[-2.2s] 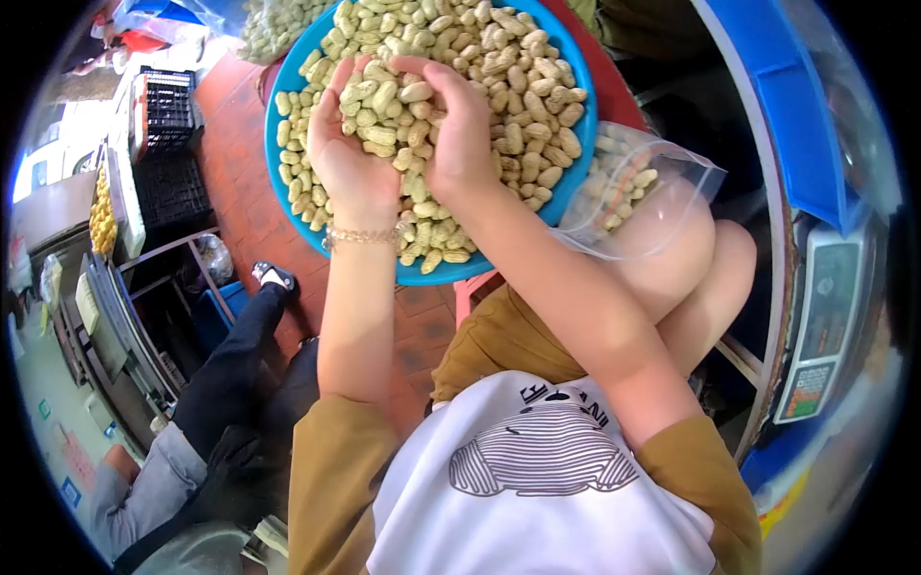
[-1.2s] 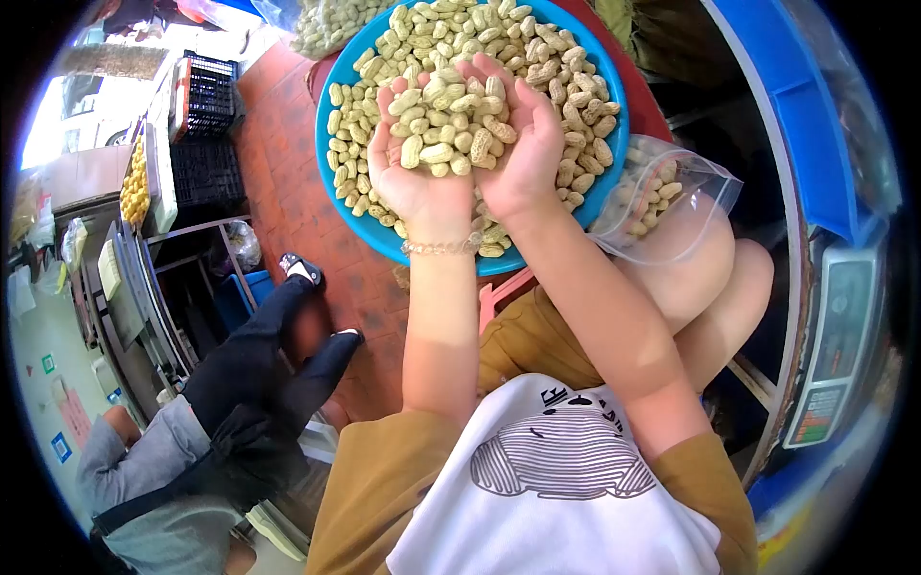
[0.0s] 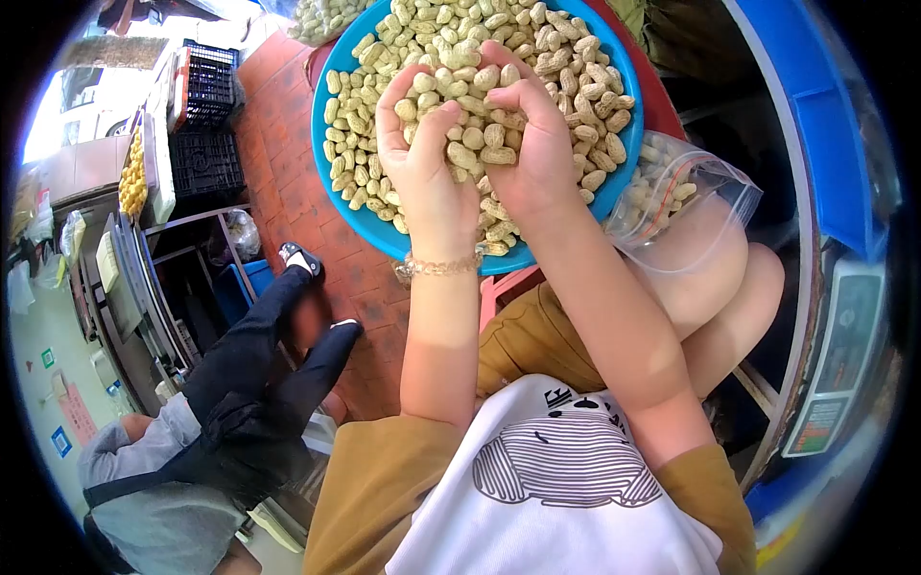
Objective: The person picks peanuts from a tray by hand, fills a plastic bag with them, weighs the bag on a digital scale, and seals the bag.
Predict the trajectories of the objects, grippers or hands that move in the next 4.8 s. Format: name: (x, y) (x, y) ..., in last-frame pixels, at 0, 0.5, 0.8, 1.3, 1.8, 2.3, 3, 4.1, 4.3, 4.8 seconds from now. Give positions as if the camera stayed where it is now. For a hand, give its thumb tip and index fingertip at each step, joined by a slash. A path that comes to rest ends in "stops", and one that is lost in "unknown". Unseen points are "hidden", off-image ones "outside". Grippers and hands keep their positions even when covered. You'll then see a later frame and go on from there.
handful of peanuts: (463, 118) (466, 116) (464, 118) (477, 112) (483, 105) (487, 104) (477, 94) hidden hidden hidden
left hand: (451, 105)/(420, 65) (466, 94)/(428, 74) (461, 91)/(444, 80) (464, 87)/(452, 88) (491, 114)/(485, 87) (482, 110)/(482, 85) (455, 102)/(459, 88) (474, 128)/(428, 89) (463, 120)/(431, 88) (445, 85)/(440, 62)
right hand: (502, 82)/(485, 46) (490, 81)/(477, 61) (490, 80)/(466, 67) (499, 72)/(467, 64) (514, 74)/(482, 69) (523, 63)/(483, 55) (492, 70)/(459, 61) (437, 104)/(456, 81) (453, 84)/(449, 78) (490, 64)/(459, 55)

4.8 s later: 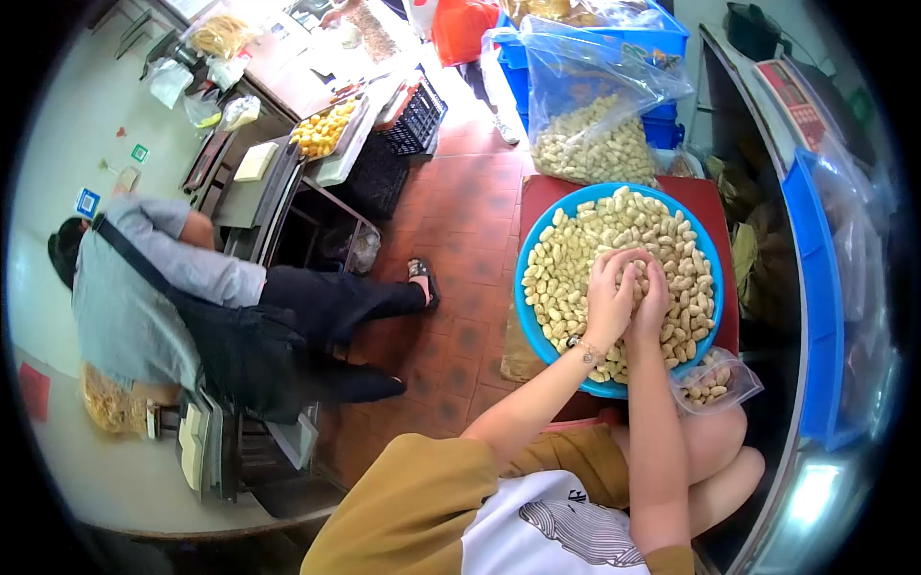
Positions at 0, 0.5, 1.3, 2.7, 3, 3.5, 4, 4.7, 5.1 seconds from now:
handful of peanuts: (635, 279) (626, 291) (623, 293) (675, 342) (665, 328) (639, 291) (608, 284) stops
left hand: (630, 267)/(632, 252) (601, 263)/(612, 246) (582, 273)/(600, 249) (645, 312)/(672, 275) (644, 304)/(659, 266) (607, 278)/(628, 246) (588, 271)/(603, 242) (592, 265)/(603, 229) (592, 265)/(605, 228)
right hand: (653, 268)/(639, 252) (661, 281)/(647, 263) (662, 285)/(655, 265) (722, 338)/(726, 303) (683, 331)/(711, 297) (662, 285)/(676, 259) (638, 291)/(640, 277) (610, 301)/(619, 292) (611, 301)/(618, 294)

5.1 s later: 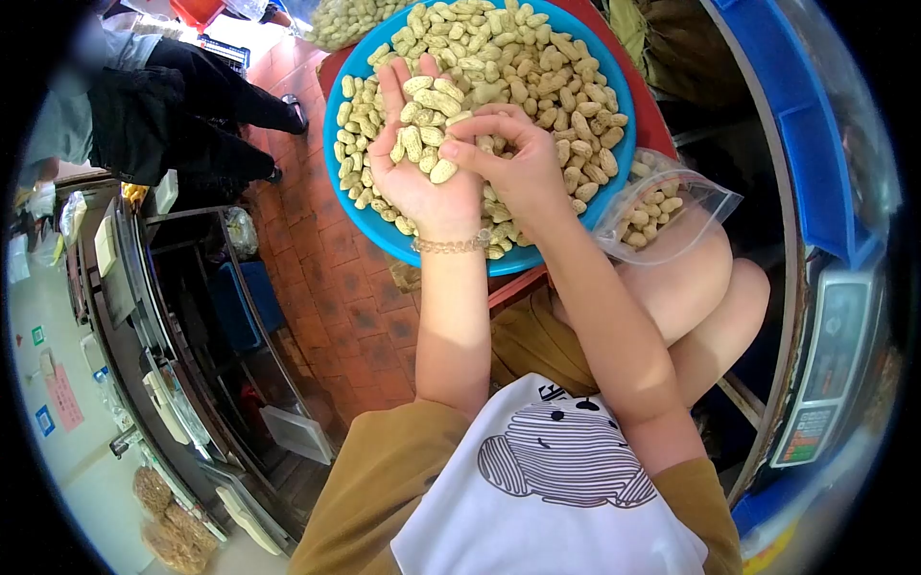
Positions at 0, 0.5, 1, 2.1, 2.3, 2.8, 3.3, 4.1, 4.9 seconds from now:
handful of peanuts: hidden hidden hidden hidden hidden hidden hidden (492, 117) (467, 135)
single peanut: (459, 121) (459, 136) (478, 115) hidden hidden hidden hidden hidden hidden
left hand: (388, 125)/(387, 66) (390, 124)/(395, 73) (476, 127)/(476, 109) (353, 171)/(354, 161) (304, 196)/(302, 182) (534, 224)/(509, 136) (498, 138)/(464, 97) (477, 106)/(478, 87) (411, 113)/(429, 81)
right hand: (445, 155)/(454, 140) (463, 138)/(470, 129) (493, 114)/(492, 100) (471, 153)/(474, 127) (476, 146)/(480, 119) (522, 128)/(506, 119) (482, 142)/(504, 104) (502, 85)/(501, 68) (522, 102)/(484, 78)

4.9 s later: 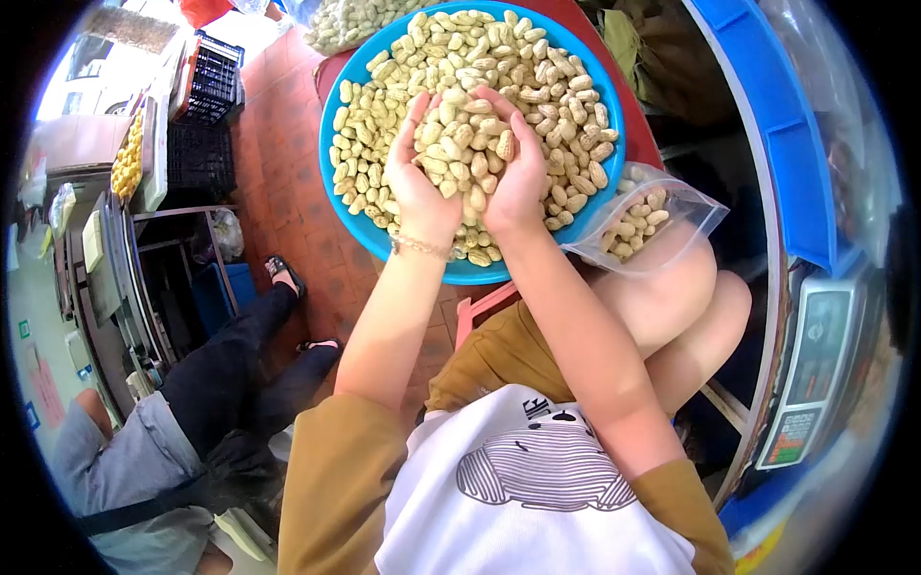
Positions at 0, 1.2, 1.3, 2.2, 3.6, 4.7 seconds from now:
handful of peanuts: (463, 145) (473, 158) (472, 160) (479, 159) (674, 272) (660, 254)
left hand: (410, 121)/(429, 91) (413, 140)/(425, 100) (411, 144)/(423, 104) (423, 135)/(441, 97) (633, 238)/(669, 183) (634, 239)/(669, 216)
right hand: (518, 115)/(483, 90) (526, 115)/(492, 96) (520, 119)/(488, 101) (527, 121)/(494, 98) (731, 239)/(711, 203) (737, 249)/(699, 209)

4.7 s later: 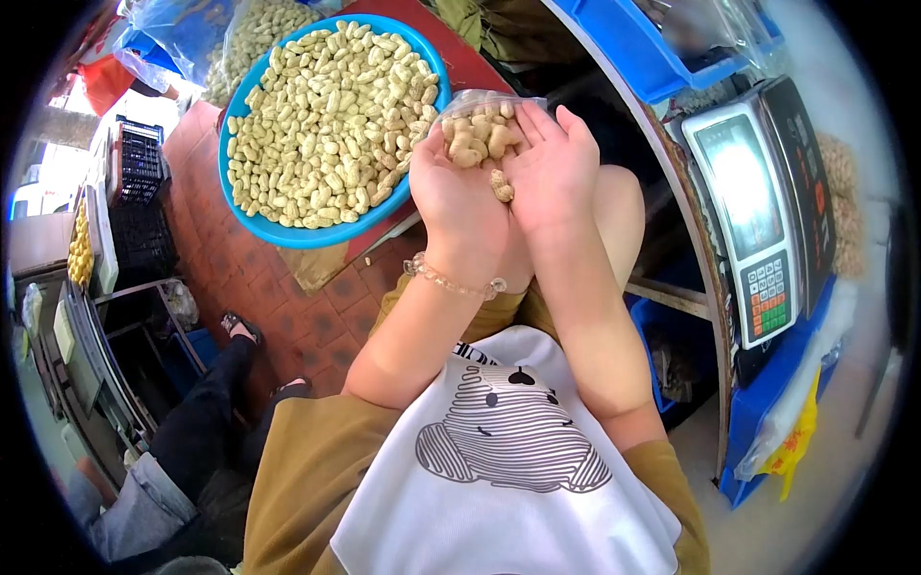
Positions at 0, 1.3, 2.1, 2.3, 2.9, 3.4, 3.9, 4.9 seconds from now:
clear zip bag of peanuts: (481, 112) (481, 112) (473, 124) (475, 126) (493, 133) (499, 138) stops
left hand: (436, 129)/(468, 103) (423, 178)/(448, 145) (411, 178)/(417, 173) (416, 182)/(424, 176) (431, 177)/(427, 137) (267, 101)/(253, 95) (276, 81)/(303, 69) (255, 78)/(278, 69)
right hand: (561, 106)/(522, 97) (578, 129)/(571, 101) (525, 76)/(523, 77) (525, 73)/(520, 66) (488, 122)/(497, 129) (367, 54)/(345, 41) (330, 64)/(333, 55) (330, 136)/(341, 129)

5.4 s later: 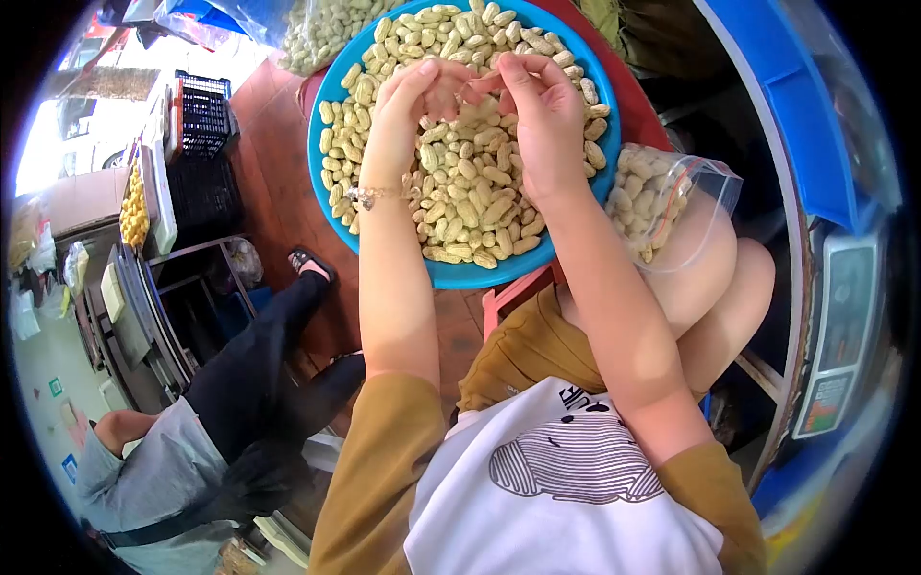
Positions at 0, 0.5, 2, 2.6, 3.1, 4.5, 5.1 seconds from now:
single peanut: (489, 75) (488, 89) (492, 87) (474, 89) (473, 84) hidden hidden
left hand: (432, 65)/(470, 74) (485, 93)/(491, 72) (485, 84)/(476, 93) (468, 64)/(469, 83) (449, 67)/(461, 80) (378, 72)/(383, 68) (351, 86)/(359, 84)
right hand: (505, 56)/(495, 63) (540, 48)/(532, 52) (484, 96)/(500, 107) (494, 82)/(487, 92) (499, 83)/(501, 92) (634, 58)/(625, 43) (555, 62)/(578, 38)

